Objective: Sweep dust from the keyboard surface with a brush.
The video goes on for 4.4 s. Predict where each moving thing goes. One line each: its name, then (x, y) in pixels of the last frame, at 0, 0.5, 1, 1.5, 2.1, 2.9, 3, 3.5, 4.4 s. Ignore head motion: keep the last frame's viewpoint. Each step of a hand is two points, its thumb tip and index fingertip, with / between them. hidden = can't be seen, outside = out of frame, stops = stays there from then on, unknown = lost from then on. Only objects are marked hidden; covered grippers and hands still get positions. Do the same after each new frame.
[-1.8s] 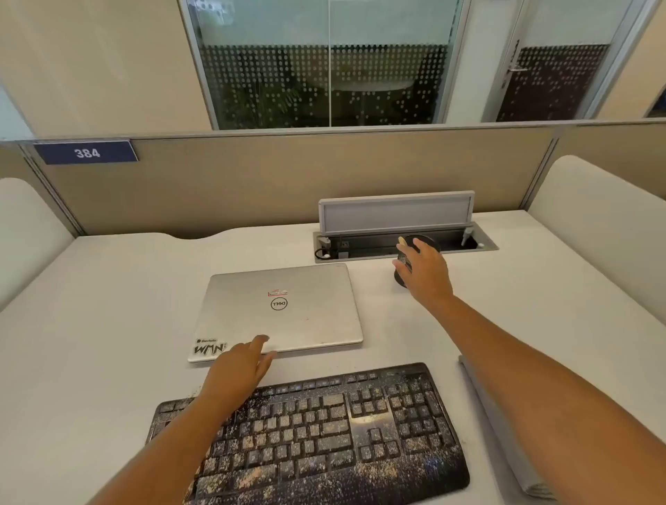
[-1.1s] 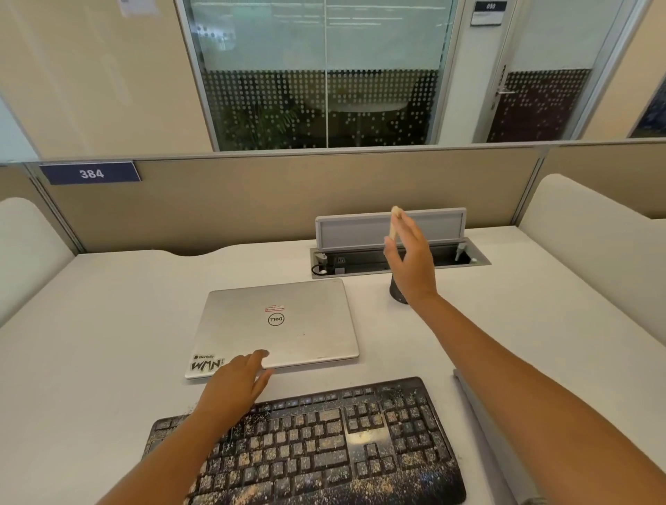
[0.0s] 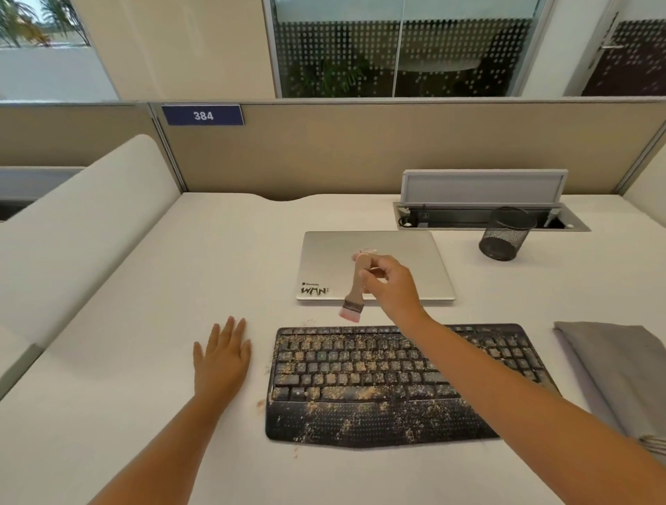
wooden brush with pink bristles: (358, 287) (290, 288) (286, 303) (305, 300) (294, 293) (289, 302) (288, 303) (288, 301) (311, 300)
left hand: (244, 338)/(238, 315) (246, 324)/(237, 301) (246, 318)/(237, 297) (247, 315)/(237, 295) stops
right hand: (364, 272)/(354, 260) (296, 265)/(293, 260) (284, 290)/(284, 292) (303, 283)/(304, 291) (292, 280)/(295, 289) (288, 285)/(292, 302) (288, 285)/(291, 301) (283, 288)/(286, 297) (306, 282)/(312, 293)

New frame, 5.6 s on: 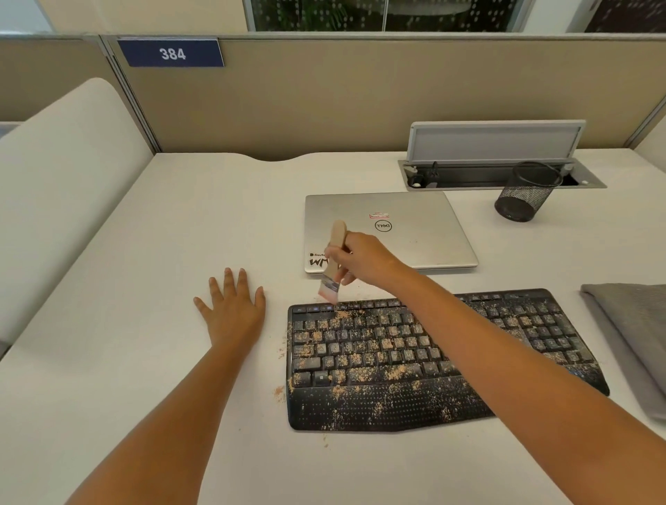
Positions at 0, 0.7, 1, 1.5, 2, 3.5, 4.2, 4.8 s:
wooden brush with pink bristles: (333, 263) (327, 271) (360, 268) (365, 266) (345, 275) (344, 267) (342, 278) (335, 279)
right hand: (327, 249)/(328, 253) (320, 256)/(326, 267) (346, 255)/(358, 262) (351, 254)/(360, 261) (335, 265)/(349, 271) (337, 253)/(340, 272) (338, 256)/(331, 280) (332, 263)/(327, 282)

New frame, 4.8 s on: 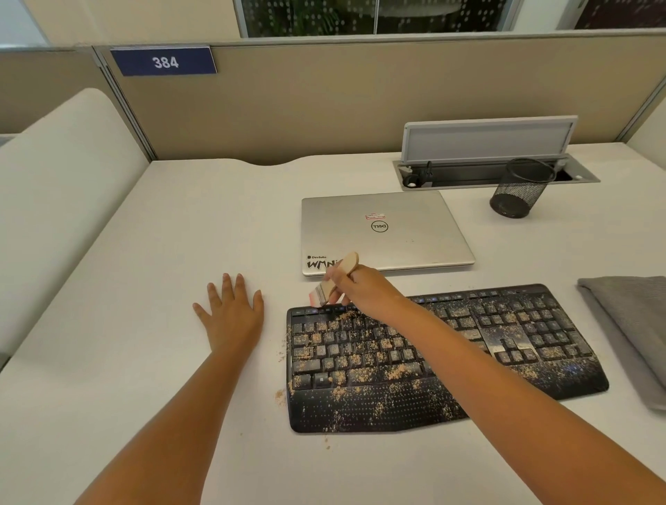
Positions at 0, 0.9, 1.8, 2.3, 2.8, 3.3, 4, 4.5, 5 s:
wooden brush with pink bristles: (333, 280) (324, 280) (360, 280) (378, 274) (358, 274) (368, 279) (380, 277) (391, 277) (400, 274)
right hand: (329, 265)/(325, 284) (320, 267)/(314, 283) (355, 262)/(361, 290) (370, 255)/(372, 276) (352, 257)/(357, 281) (363, 257)/(370, 279) (378, 259)/(373, 280) (386, 260)/(389, 279) (397, 257)/(391, 276)

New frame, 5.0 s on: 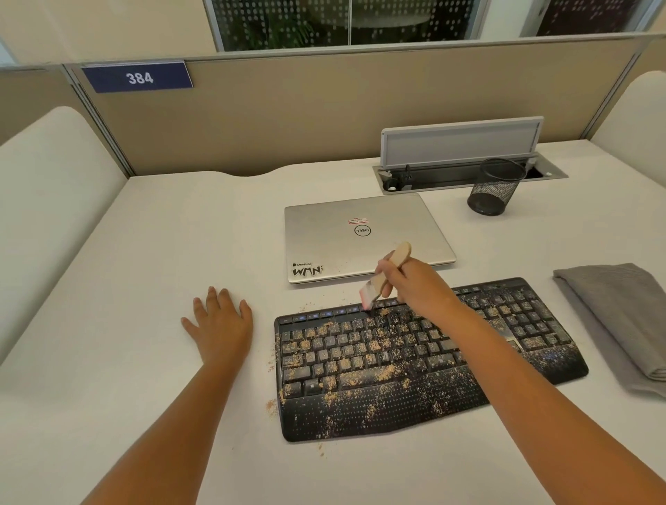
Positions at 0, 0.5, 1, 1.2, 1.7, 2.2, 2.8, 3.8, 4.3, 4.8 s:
wooden brush with pink bristles: (384, 276) (388, 281) (411, 277) (419, 269) (437, 270) (439, 273) (439, 265) (452, 268) (476, 266) (503, 266)
left hand: (240, 305)/(221, 295) (238, 305)/(219, 295) (240, 305)/(221, 295) (240, 305)/(221, 295) (240, 305)/(221, 295) (240, 306)/(221, 296) (240, 305)/(221, 295) (240, 305)/(221, 292) (240, 304)/(221, 292) (254, 302)/(245, 283)
right hand: (380, 259)/(376, 278) (387, 263)/(388, 284) (408, 257)/(412, 281) (416, 248)/(418, 271) (437, 251)/(433, 275) (439, 253)/(436, 276) (438, 247)/(438, 269) (452, 248)/(451, 271) (481, 246)/(475, 266) (506, 246)/(495, 266)

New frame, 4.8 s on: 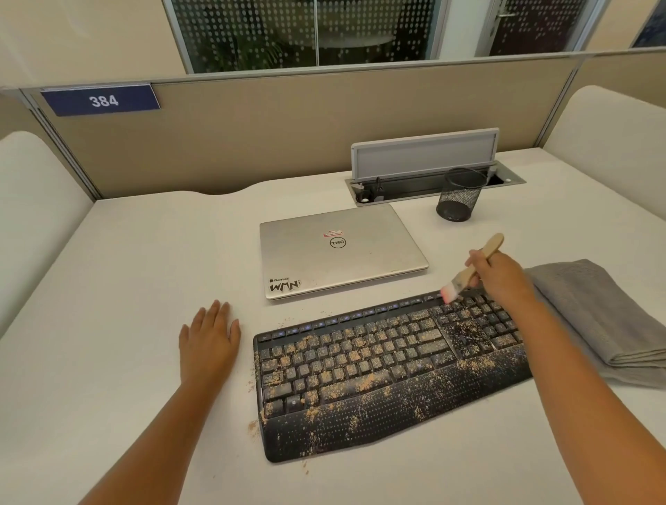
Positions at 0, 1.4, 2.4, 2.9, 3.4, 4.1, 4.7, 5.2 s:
wooden brush with pink bristles: (471, 269) (547, 270) (508, 269) (495, 273) (452, 279) (414, 295) (376, 302) (307, 310)
right hand: (472, 250)/(464, 269) (546, 252)/(545, 272) (502, 254)/(501, 277) (480, 260)/(489, 281) (447, 267)/(454, 290) (411, 285)/(412, 288) (362, 288)/(374, 313) (296, 298)/(308, 319)

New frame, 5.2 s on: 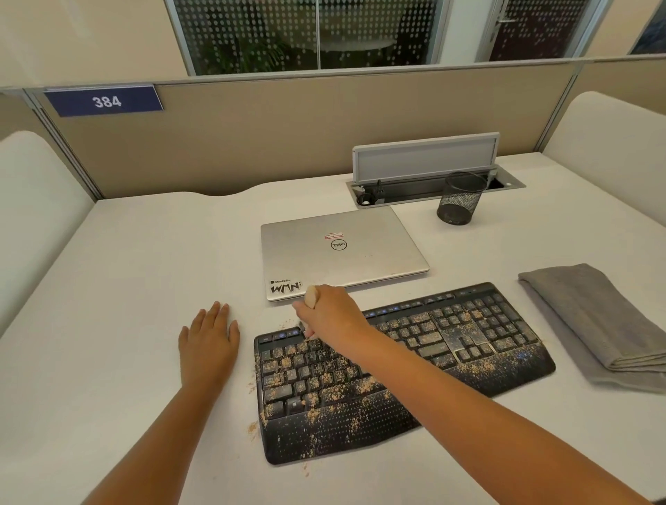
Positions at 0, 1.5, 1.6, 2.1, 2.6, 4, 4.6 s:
wooden brush with pink bristles: (308, 312) (254, 306) (253, 311) (259, 319) (256, 331) (260, 386) (301, 398)
right hand: (298, 300)/(310, 321) (245, 289)/(248, 306) (244, 294)/(248, 311) (247, 304)/(257, 324) (247, 316)/(260, 336) (248, 372)/(266, 387) (287, 378)/(296, 400)

